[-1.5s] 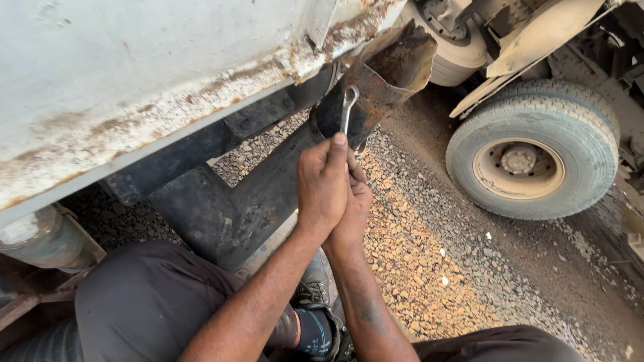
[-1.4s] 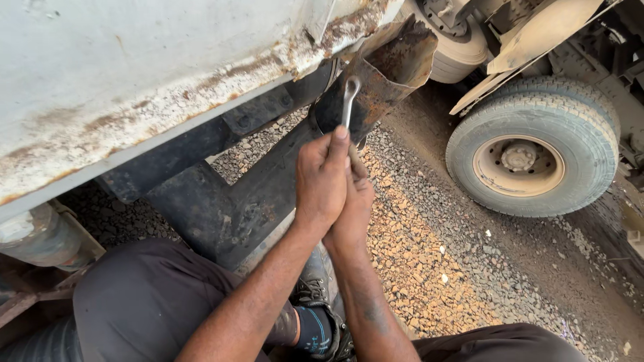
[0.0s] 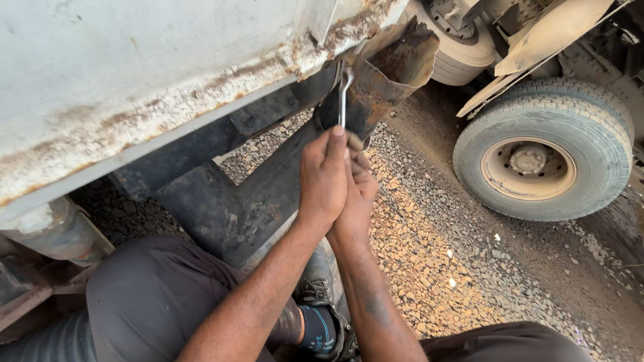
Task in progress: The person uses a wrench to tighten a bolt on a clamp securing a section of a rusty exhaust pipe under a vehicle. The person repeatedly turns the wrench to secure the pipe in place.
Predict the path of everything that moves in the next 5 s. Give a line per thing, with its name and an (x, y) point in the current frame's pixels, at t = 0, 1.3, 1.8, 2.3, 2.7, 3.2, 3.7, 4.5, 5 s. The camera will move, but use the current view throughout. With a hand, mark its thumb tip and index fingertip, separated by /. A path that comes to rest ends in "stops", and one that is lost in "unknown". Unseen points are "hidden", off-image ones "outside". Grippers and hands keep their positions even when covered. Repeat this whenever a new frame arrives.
silver ring wrench: (342, 114) (346, 124) (342, 120) (335, 136) (333, 134) stops
left hand: (338, 126)/(360, 149) (341, 132)/(363, 162) (336, 126)/(358, 160) (309, 114)/(336, 136) (296, 112)/(325, 124) (295, 114)/(322, 120) stops
right hand: (344, 152)/(323, 163) (352, 164)/(337, 159) (344, 174)/(332, 170) (336, 171)/(328, 173) (335, 165)/(325, 172) (336, 167)/(326, 178) (340, 165)/(330, 178) (344, 164)/(330, 174) (342, 167)/(326, 180)

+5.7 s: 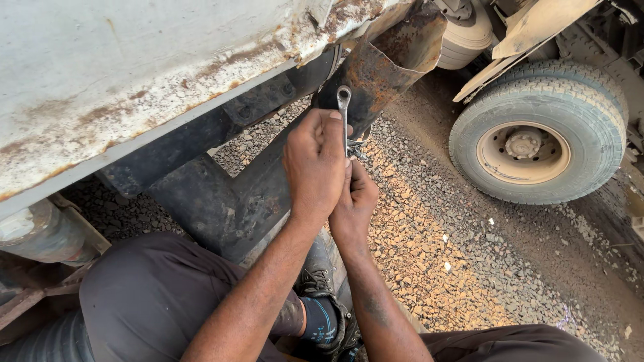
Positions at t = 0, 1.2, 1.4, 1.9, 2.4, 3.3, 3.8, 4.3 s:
left hand: (335, 113)/(345, 130) (352, 122)/(360, 151) (348, 120)/(358, 151) (350, 122)/(360, 151) (306, 108)/(340, 123) (307, 107)/(345, 125) stops
right hand: (344, 160)/(333, 177) (335, 165)/(337, 163) (335, 166)/(335, 165) (349, 161)/(340, 173) (346, 158)/(334, 178) stops

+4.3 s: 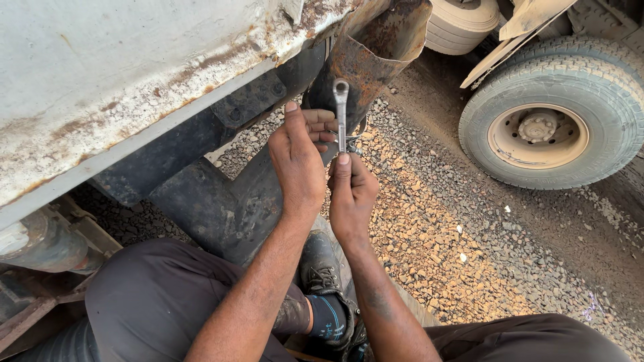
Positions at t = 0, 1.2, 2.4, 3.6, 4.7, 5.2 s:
silver ring wrench: (341, 129) (360, 119) (405, 136) (407, 116) (369, 125) (363, 119)
rusty exhaust pipe section: (367, 62) (367, 62) (407, 74) (412, 68) (373, 59) (373, 59)
left hand: (291, 107)/(333, 122) (320, 115)/(336, 107) (483, 35)/(390, 80) (466, 48)/(414, 78) (359, 119)/(356, 134) (369, 126)/(374, 135)
right hand: (342, 157)/(330, 178) (358, 152)/(340, 163) (416, 137)/(387, 175) (404, 139)/(377, 159) (364, 143)/(345, 158) (349, 147)/(336, 156)

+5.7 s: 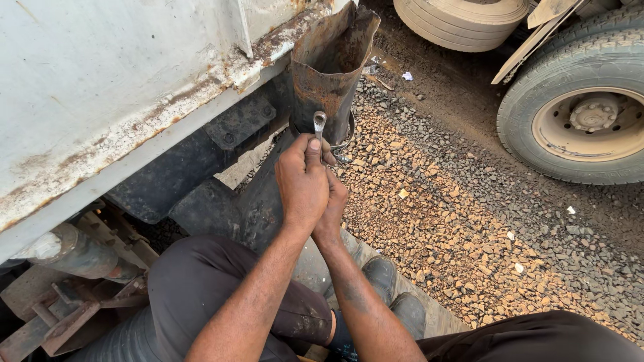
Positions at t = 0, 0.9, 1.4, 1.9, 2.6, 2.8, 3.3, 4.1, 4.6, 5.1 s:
silver ring wrench: (319, 134) (328, 133) (329, 134) (332, 130) (337, 125) (338, 114) (333, 121) (326, 114) (318, 122) (296, 124)
left hand: (317, 140)/(327, 152) (328, 141)/(334, 145) (331, 142)/(332, 155) (333, 139)/(339, 151) (338, 136)/(355, 157) (336, 136)/(356, 157) (329, 139)/(353, 162) (321, 136)/(350, 161) (316, 137)/(332, 144) (293, 130)/(310, 131)
right hand: (305, 170)/(304, 170) (317, 161)/(317, 166) (322, 157)/(317, 167) (326, 151)/(318, 167) (334, 148)/(322, 170) (340, 147)/(325, 171) (337, 149)/(321, 168) (334, 151)/(320, 167) (329, 153)/(317, 164) (315, 157)/(311, 166)

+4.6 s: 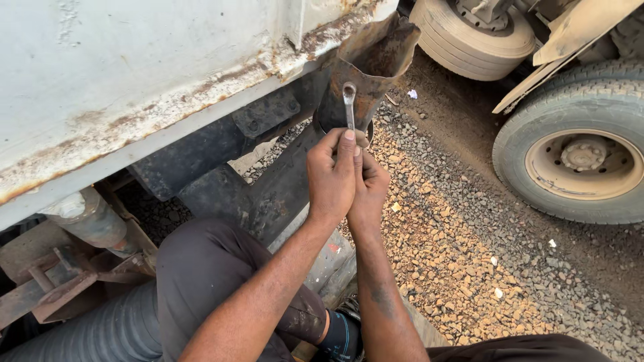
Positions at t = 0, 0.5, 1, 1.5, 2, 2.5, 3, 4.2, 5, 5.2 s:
silver ring wrench: (350, 121) (329, 120) (331, 118) (336, 119) (338, 122) (339, 123) (352, 117) (371, 126) (401, 125) (410, 133)
rusty exhaust pipe section: (362, 78) (362, 78) (362, 78) (362, 78) (362, 78) (362, 78) (362, 78) (362, 78) (375, 81) (382, 82)
left hand: (349, 134)/(362, 143) (328, 124)/(342, 129) (336, 126)/(344, 132) (340, 129)/(347, 137) (341, 128)/(348, 135) (343, 129)/(350, 136) (356, 127)/(362, 132) (339, 118)/(350, 118) (382, 81)/(373, 81) (386, 81)/(379, 81)
right hand: (355, 152)/(340, 162) (342, 154)/(335, 162) (340, 157)/(335, 163) (342, 157)/(338, 173) (344, 158)/(338, 180) (347, 158)/(338, 178) (360, 152)/(342, 166) (365, 151)/(354, 154) (395, 147)/(375, 148) (405, 143)/(387, 142)

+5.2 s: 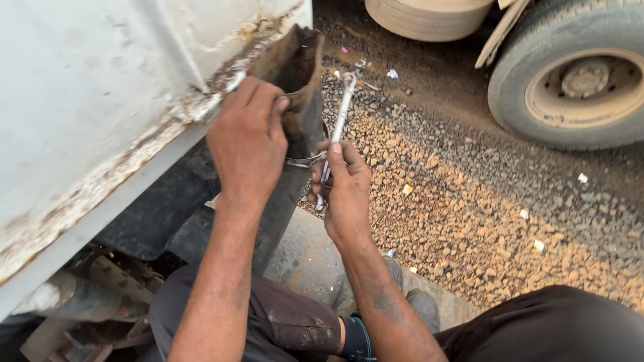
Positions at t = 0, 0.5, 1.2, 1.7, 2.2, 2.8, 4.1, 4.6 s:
silver ring wrench: (336, 136) (322, 123) (324, 99) (333, 91) (330, 95) (330, 91) (330, 98) (335, 88)
rusty exhaust pipe section: (299, 95) (302, 84) (291, 80) (297, 81) (300, 83) stops
left hand: (284, 98)/(277, 101) (311, 85)/(302, 83) (306, 86)/(298, 94) (308, 84)/(304, 93) (313, 84)/(310, 92) stops
right hand: (334, 146)/(318, 150) (320, 151)/(327, 121) (323, 128)/(332, 100) (333, 125)/(335, 98) (337, 126)/(340, 99) (337, 129)/(337, 103) (335, 121)/(338, 94) (335, 120)/(339, 94)

